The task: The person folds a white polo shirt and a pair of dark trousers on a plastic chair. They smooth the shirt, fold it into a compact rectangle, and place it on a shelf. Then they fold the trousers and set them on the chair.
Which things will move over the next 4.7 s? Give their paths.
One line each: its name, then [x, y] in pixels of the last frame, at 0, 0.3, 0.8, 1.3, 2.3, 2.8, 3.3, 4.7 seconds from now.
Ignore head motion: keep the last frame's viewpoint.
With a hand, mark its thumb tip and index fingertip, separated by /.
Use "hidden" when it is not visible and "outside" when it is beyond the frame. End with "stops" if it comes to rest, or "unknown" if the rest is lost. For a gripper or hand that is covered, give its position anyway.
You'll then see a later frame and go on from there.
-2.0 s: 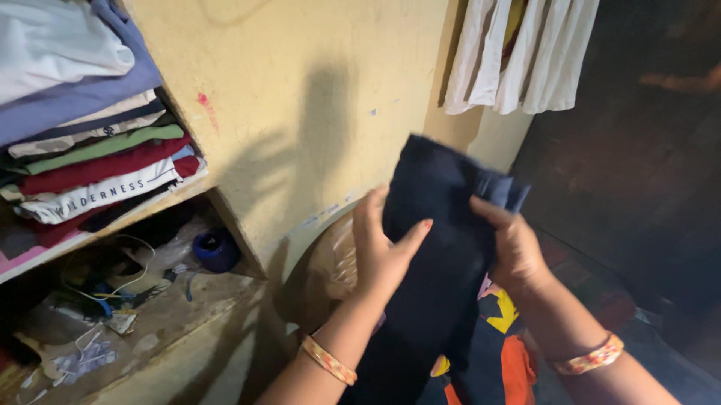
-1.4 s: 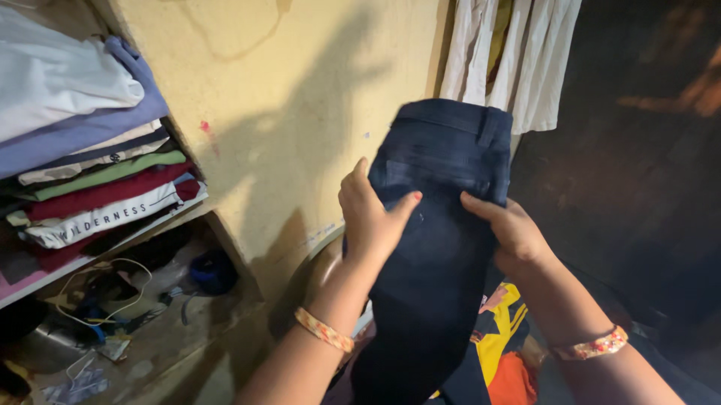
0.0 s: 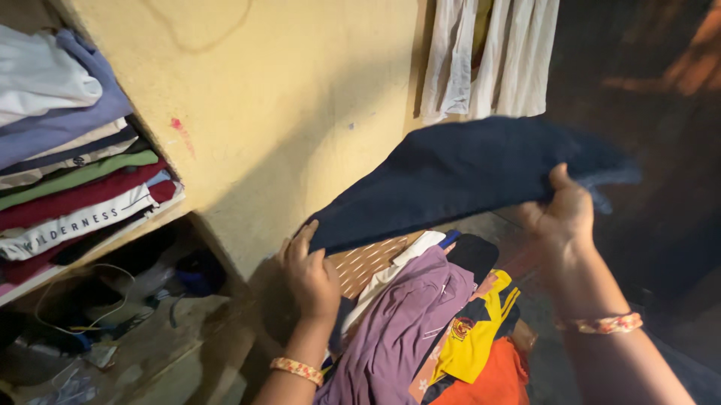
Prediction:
dark navy trousers: [473, 174] [453, 228] [422, 306] [422, 302] [376, 315] [352, 340] [361, 331] [382, 317]
left hand: [324, 257]/[325, 257] [327, 288]/[330, 289] [373, 355]/[374, 345] [357, 334]/[357, 317] [322, 294]/[330, 266] [311, 306]/[326, 304] [250, 347]/[283, 329] [310, 322]/[317, 317]
right hand: [563, 161]/[539, 150] [526, 218]/[512, 212] [472, 329]/[467, 341] [377, 335]/[365, 333] [387, 325]/[370, 326] [371, 346]/[358, 348] [337, 375]/[320, 380] [344, 396]/[351, 367]

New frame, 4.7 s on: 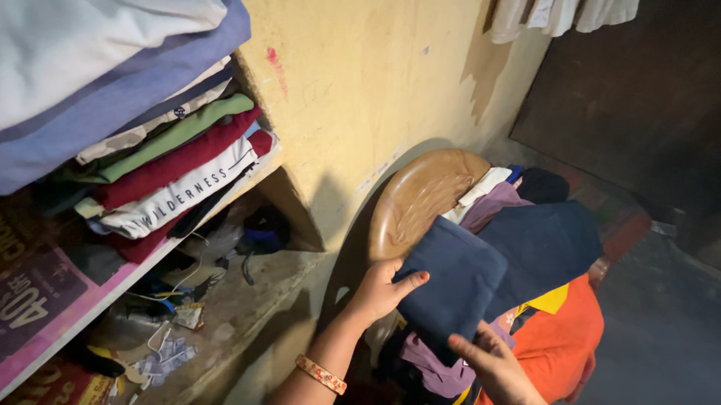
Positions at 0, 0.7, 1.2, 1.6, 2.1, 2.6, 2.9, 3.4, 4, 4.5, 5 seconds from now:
dark navy trousers: [496, 264] [496, 276] [494, 281] [491, 281] [496, 278] [497, 278] [498, 278] [498, 273] [503, 272] [510, 263] [507, 273]
left hand: [429, 275]/[425, 269] [418, 316]/[400, 301] [394, 310]/[399, 295] [394, 319]/[388, 298] [401, 316]/[388, 307] [407, 306]/[393, 289] [420, 306]/[405, 305] [413, 308]/[400, 303] [425, 321]/[416, 309] [431, 299]/[423, 292] [423, 314]/[417, 280]
right hand: [457, 342]/[452, 313] [471, 311]/[468, 306] [471, 327]/[477, 328] [486, 312]/[492, 303] [501, 308]/[510, 298] [504, 309]/[509, 304] [497, 316]/[523, 298] [492, 311]/[507, 292] [467, 321]/[465, 297] [473, 333]/[474, 296] [487, 312]/[508, 310]

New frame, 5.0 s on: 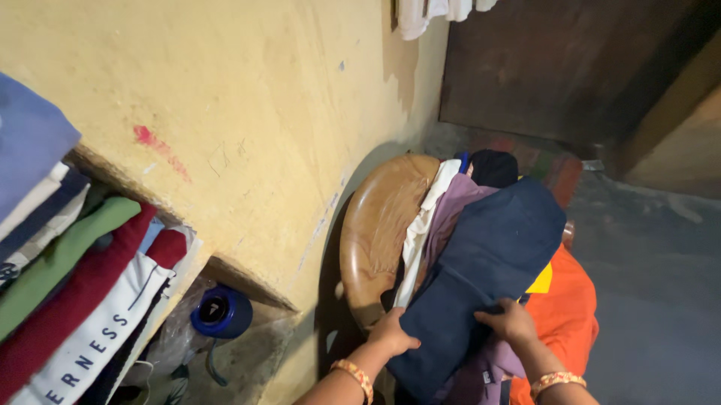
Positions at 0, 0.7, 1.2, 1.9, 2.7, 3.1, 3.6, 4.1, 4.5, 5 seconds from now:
dark navy trousers: [484, 270] [482, 273] [486, 272] [493, 260] [526, 237] [532, 234] [534, 229] [526, 234] [494, 239] [482, 245]
left hand: [419, 345]/[401, 308] [422, 338]/[410, 309] [423, 323]/[409, 301] [447, 317]/[448, 291] [489, 269]/[479, 246] [502, 234]/[489, 222] [509, 219]/[502, 209] [509, 236]/[476, 223] [465, 238]/[441, 216] [466, 257]/[443, 216]
right hand: [478, 314]/[496, 304] [510, 286]/[519, 269] [490, 341]/[463, 300] [483, 344]/[476, 299] [529, 276]/[523, 278] [559, 247]/[567, 246] [554, 254]/[561, 247] [545, 258]/[555, 254] [550, 236]/[534, 240] [516, 246]/[519, 239]

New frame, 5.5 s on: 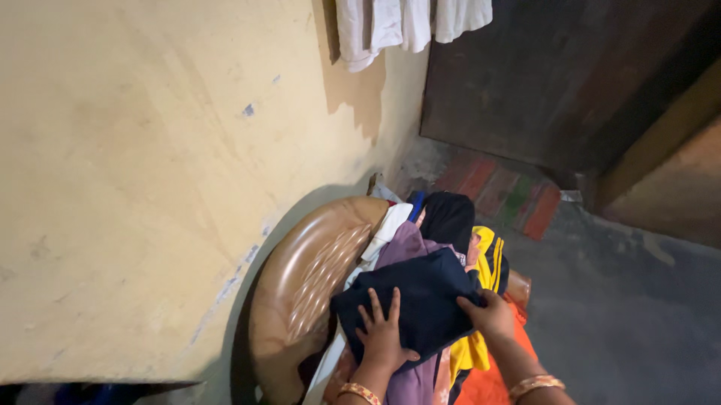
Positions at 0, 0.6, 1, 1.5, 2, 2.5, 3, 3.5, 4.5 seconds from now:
dark navy trousers: [409, 304] [404, 303] [401, 304] [409, 310] [409, 300] [408, 296] [408, 308] [432, 294] [529, 292]
purple shirt: [406, 250] [406, 250] [406, 250] [406, 250] [406, 250] [406, 250] [406, 250] [406, 250] [399, 308]
left hand: [417, 359]/[396, 287] [417, 359]/[398, 281] [419, 358]/[396, 279] [392, 356]/[368, 324] [364, 343]/[355, 340] [374, 342]/[354, 319] [381, 344]/[369, 330] [409, 354]/[410, 349] [348, 290]/[355, 277]
right hand: [460, 298]/[476, 295] [421, 313]/[425, 263] [413, 300]/[430, 252] [438, 334]/[459, 297] [438, 336]/[449, 325] [411, 348]/[408, 352] [427, 355]/[422, 363] [462, 288]/[453, 285] [554, 300]/[544, 298]

